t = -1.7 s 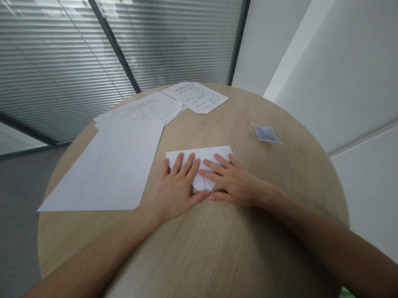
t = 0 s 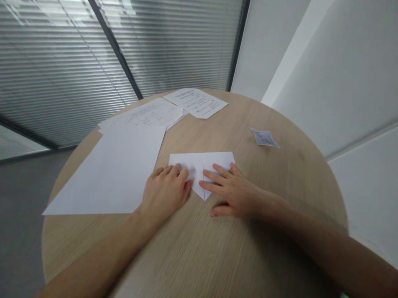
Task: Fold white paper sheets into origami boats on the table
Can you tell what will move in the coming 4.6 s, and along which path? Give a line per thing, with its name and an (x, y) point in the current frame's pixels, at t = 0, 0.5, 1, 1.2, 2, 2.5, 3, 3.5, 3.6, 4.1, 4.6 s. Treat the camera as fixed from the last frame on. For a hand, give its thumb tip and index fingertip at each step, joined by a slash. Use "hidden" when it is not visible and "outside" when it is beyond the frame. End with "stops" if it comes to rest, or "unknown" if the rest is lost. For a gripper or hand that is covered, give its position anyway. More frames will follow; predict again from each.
partly folded white origami paper: (203, 171) (203, 172) (204, 173) (205, 175) (207, 174) (207, 177) (208, 180) stops
left hand: (189, 180)/(185, 177) (181, 172)/(178, 171) (170, 165)/(171, 163) (181, 167)/(180, 156) (188, 171)/(188, 158) (188, 173)/(187, 160) (188, 175)/(188, 161) (188, 175)/(188, 160) stops

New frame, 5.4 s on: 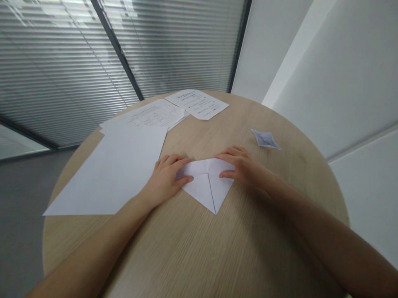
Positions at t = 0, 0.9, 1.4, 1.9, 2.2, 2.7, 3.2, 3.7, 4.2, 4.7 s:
left hand: (190, 176)/(191, 161) (189, 177)/(188, 165) (190, 177)/(188, 176) (188, 179)/(192, 181) (186, 181)/(190, 184) (205, 210)/(190, 186) (209, 214)/(205, 180) (218, 223)/(207, 186) (213, 218)/(200, 189) (205, 211)/(188, 190)
right hand: (219, 175)/(212, 160) (222, 172)/(216, 162) (223, 173)/(218, 172) (221, 176)/(223, 182) (223, 180)/(223, 185) (232, 191)/(225, 184) (223, 198)/(216, 179) (212, 208)/(205, 183) (222, 203)/(212, 184) (231, 194)/(229, 188)

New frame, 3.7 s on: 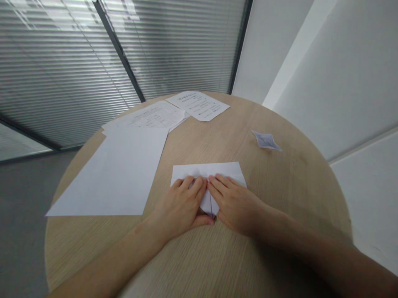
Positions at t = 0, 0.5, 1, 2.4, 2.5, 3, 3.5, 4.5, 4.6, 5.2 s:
partly folded white origami paper: (209, 185) (209, 186) (209, 186) (209, 184) (208, 184) (211, 191) (210, 196) (209, 174) (205, 172) (205, 172)
left hand: (219, 225)/(208, 187) (214, 220)/(201, 190) (206, 213)/(189, 191) (196, 184)/(194, 187) (193, 181)/(191, 184) (194, 189)/(189, 172) (193, 191)/(188, 180) unknown
right hand: (213, 209)/(206, 184) (223, 204)/(213, 185) (232, 195)/(230, 189) (222, 181)/(223, 184) (224, 178)/(226, 179) (225, 183)/(222, 164) (226, 189)/(222, 174) (245, 174)/(232, 181) (237, 174)/(224, 180) (227, 183)/(231, 188)

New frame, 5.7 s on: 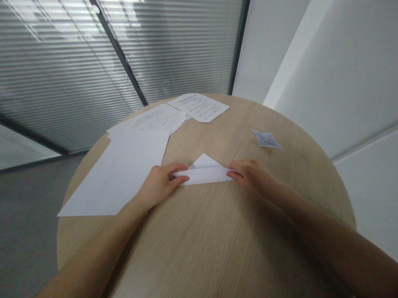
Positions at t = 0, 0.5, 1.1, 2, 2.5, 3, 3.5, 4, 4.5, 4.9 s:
left hand: (187, 176)/(188, 171) (189, 175)/(189, 170) (209, 208)/(213, 181) (209, 208)/(216, 181) (207, 206)/(214, 182) (200, 202)/(204, 174) (188, 182)/(197, 175) (190, 191)/(192, 189) (194, 196)/(193, 190) (191, 190)/(192, 190)
right hand: (229, 174)/(228, 174) (228, 173)/(221, 170) (227, 173)/(220, 170) (220, 183)/(217, 179) (228, 190)/(221, 185) (221, 189)/(220, 188) (230, 181)/(222, 182) (239, 185)/(234, 186) (218, 183)/(215, 181) (220, 180)/(213, 176)

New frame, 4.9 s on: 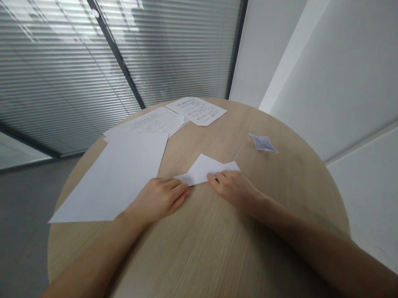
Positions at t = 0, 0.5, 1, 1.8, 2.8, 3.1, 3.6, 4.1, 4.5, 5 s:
partly folded white origami paper: (205, 171) (204, 164) (199, 164) (209, 170) (209, 173) (210, 173) (219, 170) (216, 172) (208, 176) (207, 177)
left hand: (189, 193)/(190, 193) (178, 179)/(176, 159) (199, 181)/(196, 165) (211, 189)/(195, 152) (220, 190)/(205, 153) (218, 191)/(205, 153) (223, 197)/(215, 158) (202, 180)/(205, 159) (189, 173)/(198, 165) (186, 173)/(193, 170)
right hand: (218, 183)/(211, 179) (225, 168)/(219, 170) (220, 176)/(208, 166) (212, 174)/(212, 169) (211, 176)/(204, 166) (213, 176)/(206, 168) (214, 181)/(210, 180) (220, 174)/(216, 173) (219, 175)/(208, 160) (223, 173)/(216, 169)

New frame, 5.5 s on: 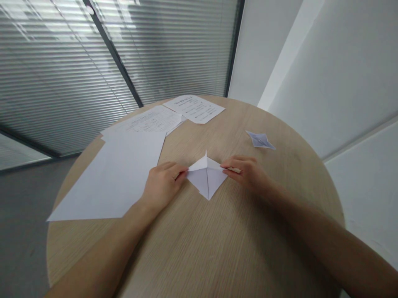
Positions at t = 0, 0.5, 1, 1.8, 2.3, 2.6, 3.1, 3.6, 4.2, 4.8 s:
left hand: (185, 171)/(188, 173) (185, 179)/(186, 184) (186, 180)/(185, 185) (196, 190)/(190, 182) (206, 196)/(210, 177) (206, 203)/(209, 178) (209, 206)/(208, 172) (204, 208)/(201, 182) (195, 183)/(198, 189) (198, 187)/(203, 178)
right hand: (223, 170)/(219, 171) (227, 175)/(222, 180) (228, 178)/(227, 183) (209, 179)/(204, 167) (211, 181)/(204, 165) (214, 180)/(204, 166) (221, 181)/(214, 182) (221, 194)/(207, 192) (218, 202)/(208, 195) (223, 206)/(210, 199)

